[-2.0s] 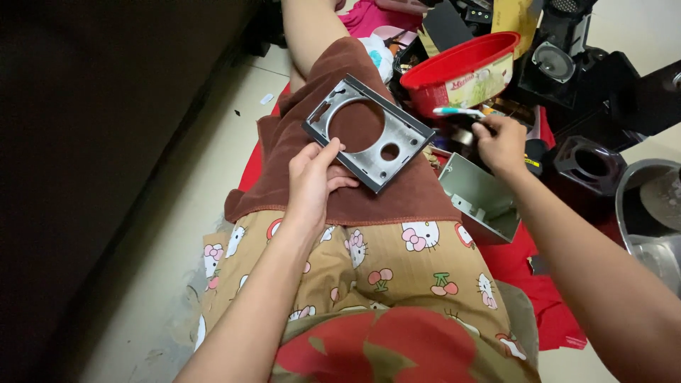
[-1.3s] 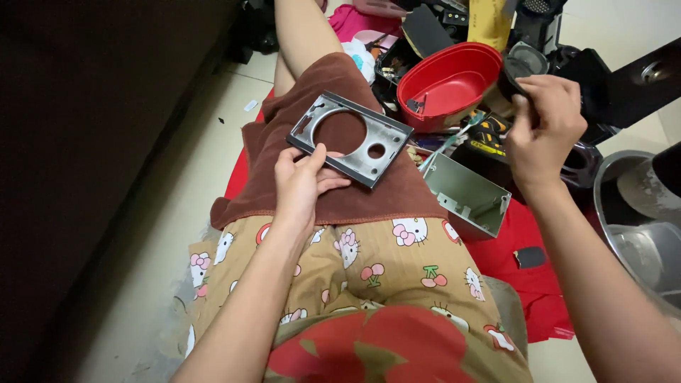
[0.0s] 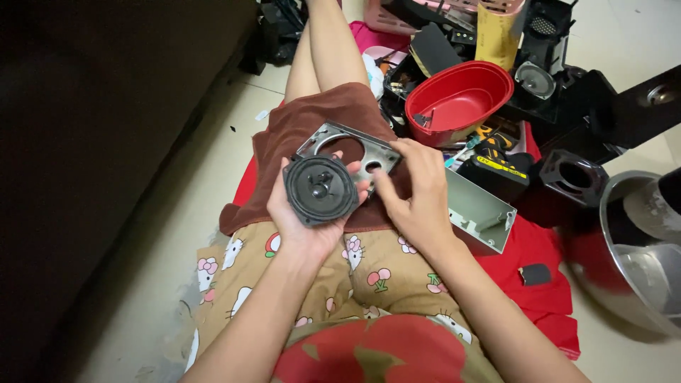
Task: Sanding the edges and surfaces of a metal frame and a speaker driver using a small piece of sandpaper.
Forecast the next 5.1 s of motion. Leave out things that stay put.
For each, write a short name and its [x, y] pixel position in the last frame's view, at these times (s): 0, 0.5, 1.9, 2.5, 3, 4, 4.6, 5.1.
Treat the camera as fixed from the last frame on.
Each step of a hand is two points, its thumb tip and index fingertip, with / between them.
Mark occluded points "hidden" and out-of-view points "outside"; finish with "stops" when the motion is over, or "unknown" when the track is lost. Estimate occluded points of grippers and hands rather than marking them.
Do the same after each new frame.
rectangular metal speaker frame: [351, 151] [355, 158] [377, 71] stops
black speaker driver: [320, 189] [316, 188] [322, 186] [307, 186] [317, 184] [336, 188] [339, 193] [342, 198]
small piece of sandpaper: [535, 274] [535, 274] hidden [539, 272] [575, 165] [331, 184] [328, 181] [323, 184]
left hand: [282, 157]/[335, 152] [275, 159]/[326, 151] [282, 160]/[329, 150] [273, 157]/[322, 150] [285, 160]/[331, 153] [319, 158]/[334, 168] [325, 164]/[340, 168] [324, 163]/[343, 169]
right hand: [374, 172]/[389, 141] [373, 175]/[392, 151] [473, 148]/[479, 148] [524, 279]/[553, 277] [560, 166]/[574, 161] [320, 203]/[328, 179] [314, 211]/[324, 168] [316, 207]/[320, 172]

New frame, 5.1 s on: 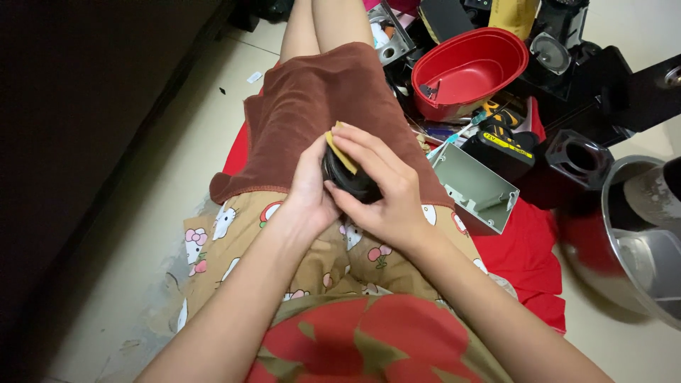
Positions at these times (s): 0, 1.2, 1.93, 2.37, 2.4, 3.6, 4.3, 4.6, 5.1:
black speaker driver: [347, 172] [350, 164] [351, 181] [352, 177] [352, 178] [354, 184] [351, 177] [350, 167] [352, 163]
small piece of sandpaper: [342, 152] [327, 174] [329, 155] [336, 150] [335, 153] [336, 165] [334, 149] [347, 140] [349, 135]
right hand: [325, 181]/[333, 141] [326, 180]/[319, 163] [326, 174]/[326, 143] [323, 173]/[330, 140] [323, 173]/[329, 142] [323, 173]/[329, 154] [327, 169]/[329, 137] [325, 171]/[343, 131] [321, 183]/[342, 131]

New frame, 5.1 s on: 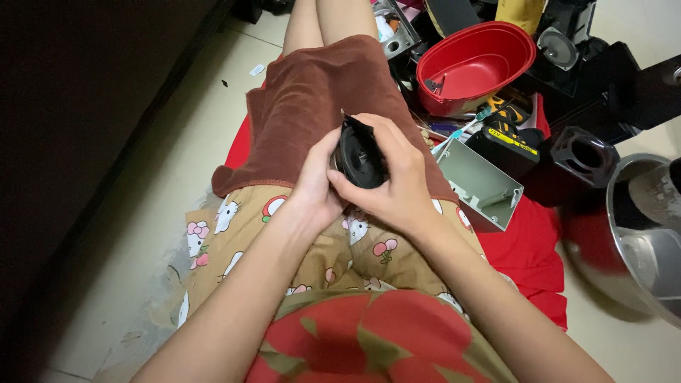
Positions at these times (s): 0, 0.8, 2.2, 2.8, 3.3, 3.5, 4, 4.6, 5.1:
black speaker driver: [359, 155] [362, 165] [367, 167] [364, 166] [364, 168] [362, 169] [347, 151] stops
small piece of sandpaper: [358, 124] [376, 125] [380, 127] [384, 130] [378, 129] [371, 129] [362, 133] [367, 134] [371, 137]
left hand: [345, 122]/[363, 136] [334, 127]/[361, 145] [346, 124]/[371, 148] [349, 122]/[364, 145] [344, 124]/[368, 143] [340, 126]/[364, 143] [312, 120]/[347, 127] [315, 115]/[347, 127] [317, 113]/[345, 128]
right hand: [328, 174]/[350, 121] [381, 129]/[364, 135] [404, 109]/[386, 143] [409, 111]/[389, 142] [400, 111]/[388, 144] [375, 130]/[370, 150] [364, 138]/[350, 132] [370, 137]/[360, 142] [375, 137]/[367, 149]

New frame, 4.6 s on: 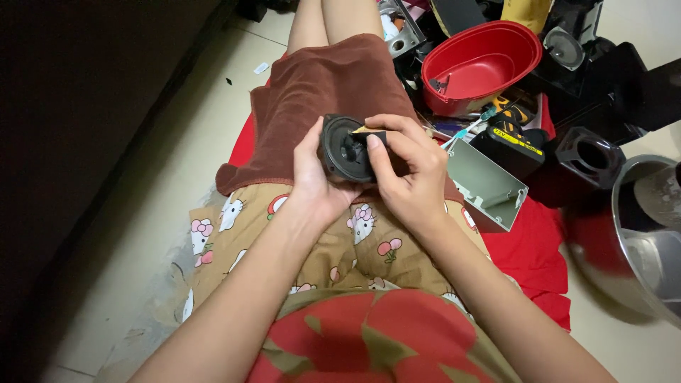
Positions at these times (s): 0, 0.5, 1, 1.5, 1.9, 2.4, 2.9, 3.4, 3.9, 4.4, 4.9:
small piece of sandpaper: [369, 134] [373, 136] [372, 136] [376, 134] [369, 142] [375, 139] [388, 127] [381, 142] [378, 145] [374, 151] [378, 147]
left hand: [317, 115]/[349, 127] [319, 112]/[347, 128] [322, 114]/[345, 131] [335, 120]/[349, 136] [330, 124]/[343, 135] [327, 122]/[346, 132] [321, 117]/[339, 130] [327, 123]/[341, 131] [326, 122]/[346, 130] [329, 123]/[346, 131] [330, 127]/[347, 134]
right hand: [372, 136]/[362, 141] [377, 137]/[369, 149] [374, 137]/[365, 146] [376, 134]/[363, 134] [366, 142]/[357, 147] [375, 138]/[363, 141] [433, 102]/[393, 119] [380, 135]/[374, 128] [381, 136]/[373, 123] [375, 140]/[376, 123] [382, 134]/[382, 122]

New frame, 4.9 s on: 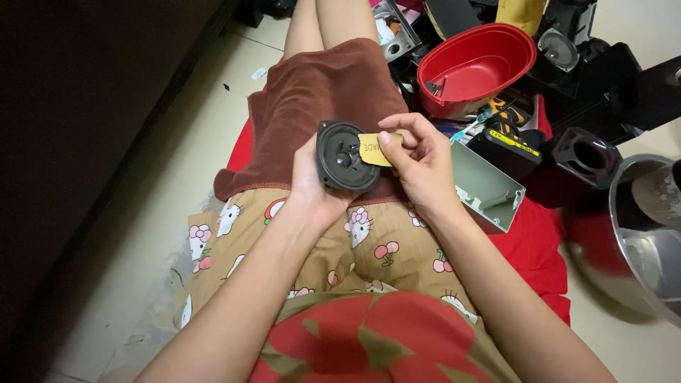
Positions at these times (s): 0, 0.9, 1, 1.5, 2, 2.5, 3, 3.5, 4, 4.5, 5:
small piece of sandpaper: [377, 149] [378, 146] [377, 148] [373, 155] [377, 147] [378, 146] [385, 148] [376, 165] [347, 148] [358, 144] [353, 164]
right hand: [381, 136]/[381, 124] [380, 136]/[382, 122] [379, 137]/[382, 123] [371, 144]/[374, 127] [373, 141]/[381, 124] [378, 131]/[374, 125] [381, 129]/[387, 131] [366, 148]/[377, 137] [340, 152]/[351, 152] [350, 149]/[358, 152] [342, 168]/[355, 165]

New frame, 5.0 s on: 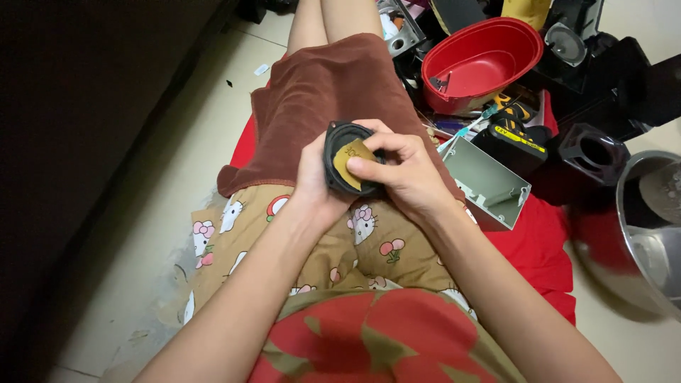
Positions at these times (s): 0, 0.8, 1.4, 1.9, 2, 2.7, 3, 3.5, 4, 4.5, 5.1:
black speaker driver: [352, 156] [366, 170] [358, 131] [334, 131] [345, 133] [353, 135] [352, 136] [368, 153] [369, 150] [370, 157] [340, 129]
small piece of sandpaper: [354, 164] [373, 135] [372, 157] [376, 156] [365, 162] [367, 147] [366, 152] [389, 139] [376, 146] [388, 142] [390, 153]
left hand: [339, 121]/[360, 130] [360, 122]/[371, 140] [338, 101]/[350, 121] [324, 103]/[336, 112] [330, 101]/[340, 113] [344, 104]/[350, 123] [340, 102]/[349, 120] [378, 110]/[373, 130] [373, 110]/[366, 131] [385, 113]/[380, 138] [344, 104]/[348, 117]
right hand: [344, 168]/[357, 165] [365, 135]/[371, 141] [357, 162]/[368, 158] [362, 159]/[381, 158] [354, 166]/[371, 161] [359, 152]/[368, 147] [356, 158]/[369, 150] [384, 131]/[391, 140] [369, 144]/[380, 143] [380, 133]/[384, 133] [374, 144]/[387, 152]

